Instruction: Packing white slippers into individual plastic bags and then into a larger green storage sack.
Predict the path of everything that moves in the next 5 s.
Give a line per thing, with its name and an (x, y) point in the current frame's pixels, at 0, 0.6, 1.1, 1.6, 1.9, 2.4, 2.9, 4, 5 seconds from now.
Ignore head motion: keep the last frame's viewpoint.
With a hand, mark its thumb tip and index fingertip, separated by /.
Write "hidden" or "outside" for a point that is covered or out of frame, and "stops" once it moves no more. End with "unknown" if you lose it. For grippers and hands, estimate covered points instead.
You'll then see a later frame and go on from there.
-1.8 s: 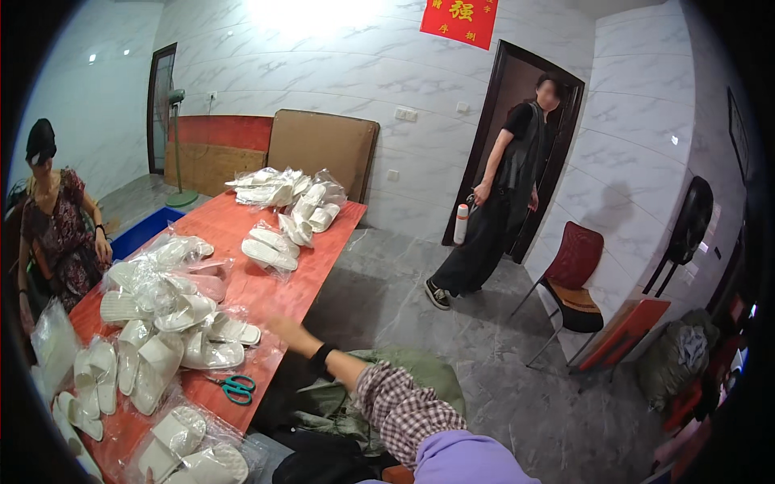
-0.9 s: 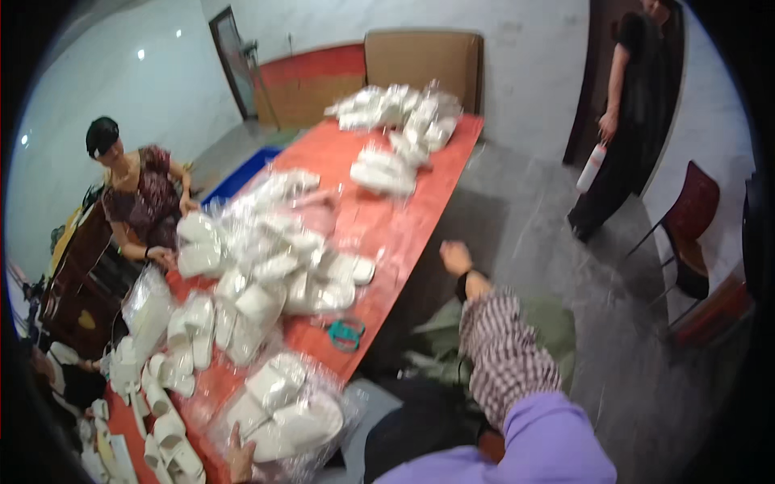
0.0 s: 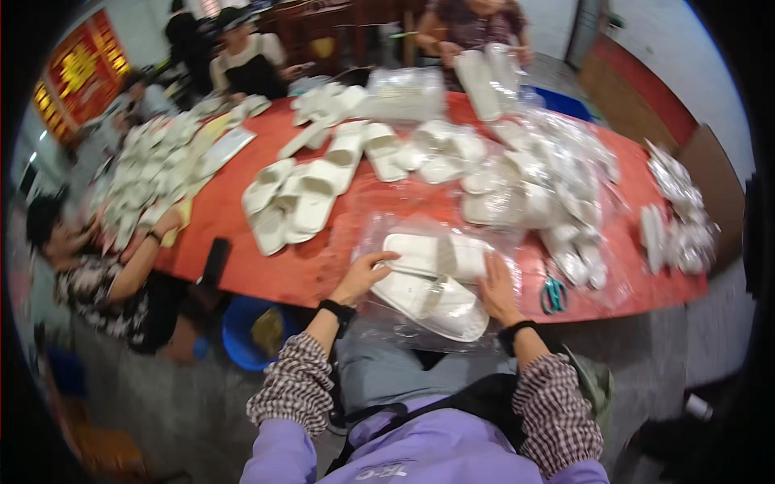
pair of white slippers: (434, 284) (278, 182) (303, 195) stops
clear plastic bag: (434, 284) (424, 269) (445, 272) (433, 281) (433, 281) (433, 281) (433, 281) (433, 281) hidden
pair of white slippers: (506, 196) (506, 196) (506, 196) (500, 189) (471, 194) (416, 274) (438, 280) (438, 284) (344, 265)
clear plastic bag: (506, 200) (506, 200) (506, 200) (500, 193) (468, 197) (421, 276) (435, 279) stops
left hand: (389, 270)/(396, 257) (258, 198)/(243, 179) (432, 324)/(425, 283) (438, 323)/(428, 287) (437, 321)/(424, 288) (422, 322)/(427, 306) (419, 329)/(418, 322) (384, 291)/(382, 275) (304, 273)/(298, 251)
right hand: (478, 279)/(486, 252) (456, 287)/(466, 257) (472, 282)/(473, 261) (529, 210)/(524, 205) (514, 222)/(508, 214) (487, 256)/(487, 249) (504, 271)/(507, 247) (470, 292)/(479, 259) (463, 307)/(477, 266)

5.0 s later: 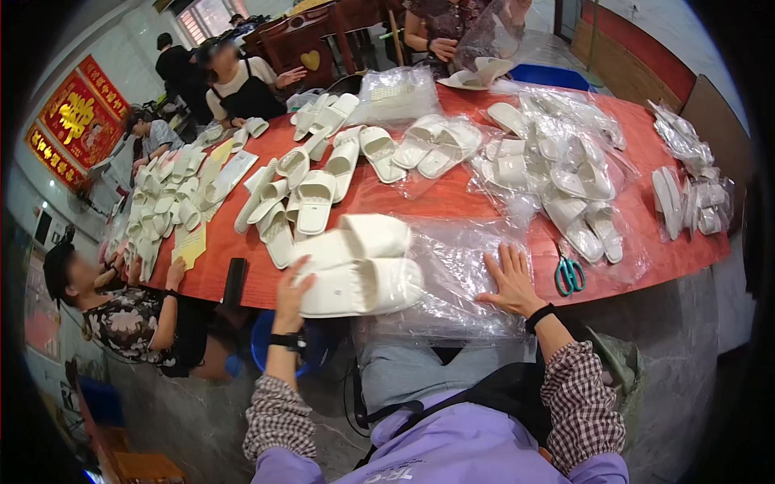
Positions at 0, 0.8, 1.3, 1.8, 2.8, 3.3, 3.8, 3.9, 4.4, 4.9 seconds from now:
pair of white slippers: (357, 266) (301, 183) stops
pair of white slippers: (579, 168) (579, 168) (579, 168) (579, 168) (577, 167) (570, 125) (479, 259) (448, 289) (442, 285) (453, 286)
clear plastic bag: (581, 166) (581, 166) (581, 166) (581, 166) (580, 165) (572, 122) (467, 250) (446, 282) (436, 280) (446, 285)
left hand: (315, 278)/(308, 258) (435, 311)/(431, 272) (432, 319)/(426, 276) (428, 318)/(422, 275) unknown
right hand: (478, 297)/(489, 253) (475, 294)/(483, 253) (500, 304)/(498, 275) (521, 315)/(518, 303) (562, 196)/(569, 179) (596, 150)/(595, 141) (444, 311)/(427, 281) (438, 336)/(418, 314) (499, 253)/(492, 230) (521, 243)/(517, 217)

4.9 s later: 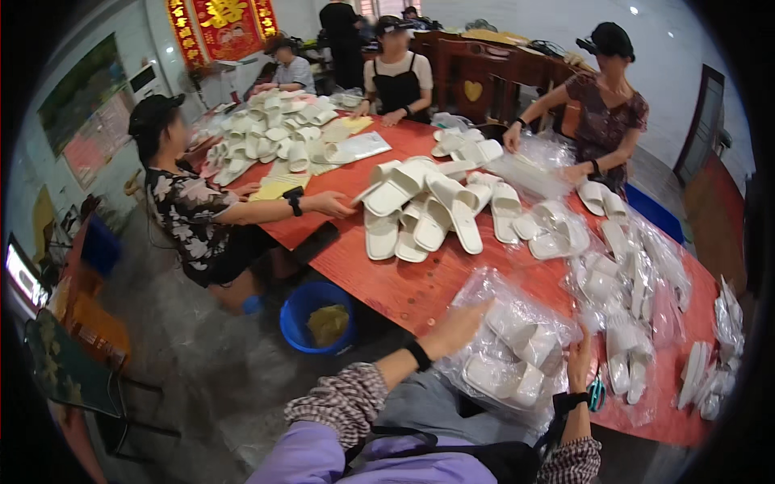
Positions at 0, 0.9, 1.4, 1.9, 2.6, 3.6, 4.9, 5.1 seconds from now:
pair of white slippers: (512, 355) (523, 353) (524, 352) (523, 352) (397, 281) (505, 340) (499, 342) (502, 346)
left hand: (476, 321)/(491, 297) (471, 321)/(478, 318) (484, 331)/(489, 316) (495, 336)/(514, 314) (352, 287)/(356, 268) (462, 377)/(462, 353) (499, 378)/(502, 347) (500, 382)/(504, 349)
right hand: (573, 348)/(581, 325) (546, 354)/(562, 333) (542, 352)/(558, 333) (536, 358)/(554, 336) (516, 370)/(546, 335) (519, 370)/(544, 336) (591, 331)/(592, 334) (602, 338)/(601, 340)

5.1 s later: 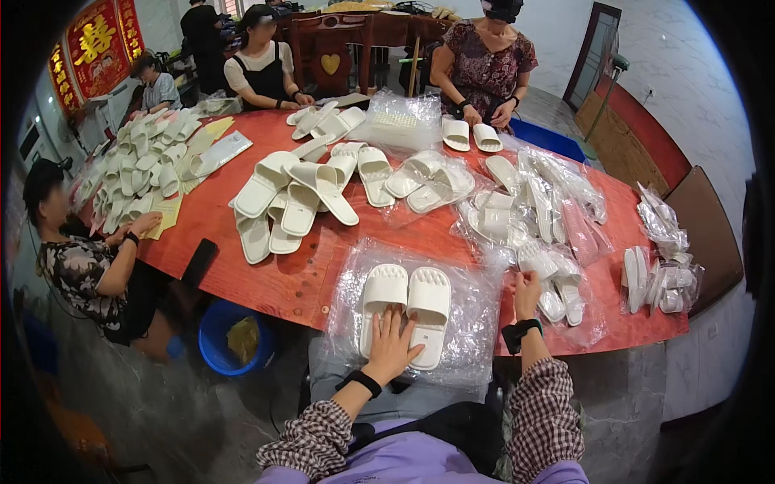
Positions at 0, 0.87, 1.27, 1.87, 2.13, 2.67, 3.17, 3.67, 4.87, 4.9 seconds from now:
thin plastic loop fastener: (518, 273) (458, 377) hidden hidden hidden hidden hidden hidden (377, 260) (372, 263)
left hand: (422, 347)/(413, 314) (452, 386)/(459, 371) (412, 382)/(414, 376) (385, 378)/(383, 373) (379, 364)/(377, 360) (392, 337)/(386, 335) (402, 320)/(397, 319) (399, 319)/(396, 319) (403, 325)/(399, 306) (402, 326)/(398, 307)
right hand: (518, 273)/(518, 274) (472, 380)/(471, 373) (572, 338)/(579, 329) (429, 334)/(423, 323) (415, 338)/(419, 312) (416, 349)/(425, 314) (423, 346)/(427, 315) (440, 319)/(438, 309) (380, 269)/(376, 265) (374, 271)/(371, 268)

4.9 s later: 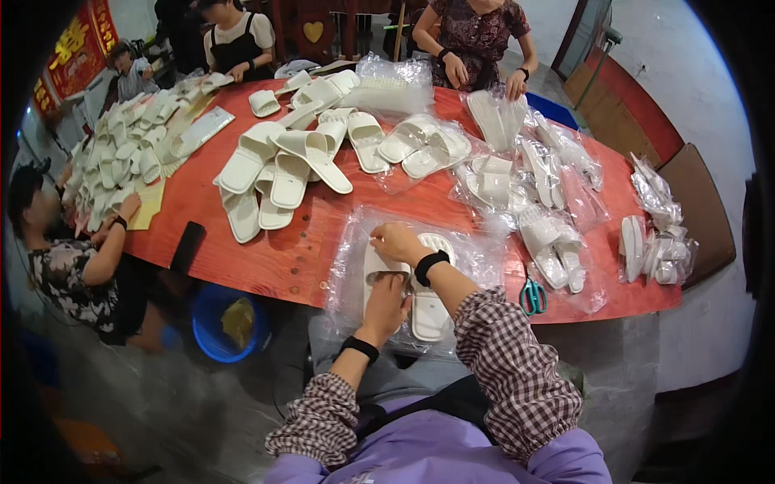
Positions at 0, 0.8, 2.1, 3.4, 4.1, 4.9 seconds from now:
thin plastic loop fastener: (374, 234) (408, 245) (416, 246) (414, 251) (414, 250) hidden
left hand: (409, 299)/(404, 279) (401, 253)/(406, 242) (409, 250)/(412, 248) (409, 255)/(409, 255) (409, 253)/(409, 252) (428, 293)/(418, 284)
right hand: (377, 241)/(373, 239) (411, 249)/(411, 249) (427, 248)/(425, 245) (417, 255)/(421, 254) (424, 251)/(424, 250) (465, 289)/(474, 260)

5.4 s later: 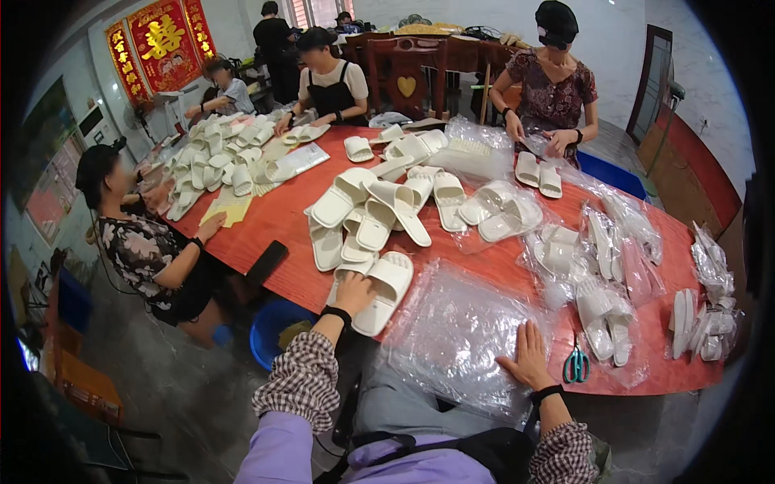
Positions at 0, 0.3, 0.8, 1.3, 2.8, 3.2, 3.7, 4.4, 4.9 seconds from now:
pair of white slippers: (371, 290) (337, 275) (341, 270) stops
left hand: (372, 294)/(367, 287) (333, 280)/(331, 269) (460, 350)/(466, 322) (440, 353)/(441, 324) (405, 333)/(417, 316) (377, 149)/(360, 122) (384, 129)/(361, 117) (361, 82)/(351, 74) (384, 141)/(418, 131)

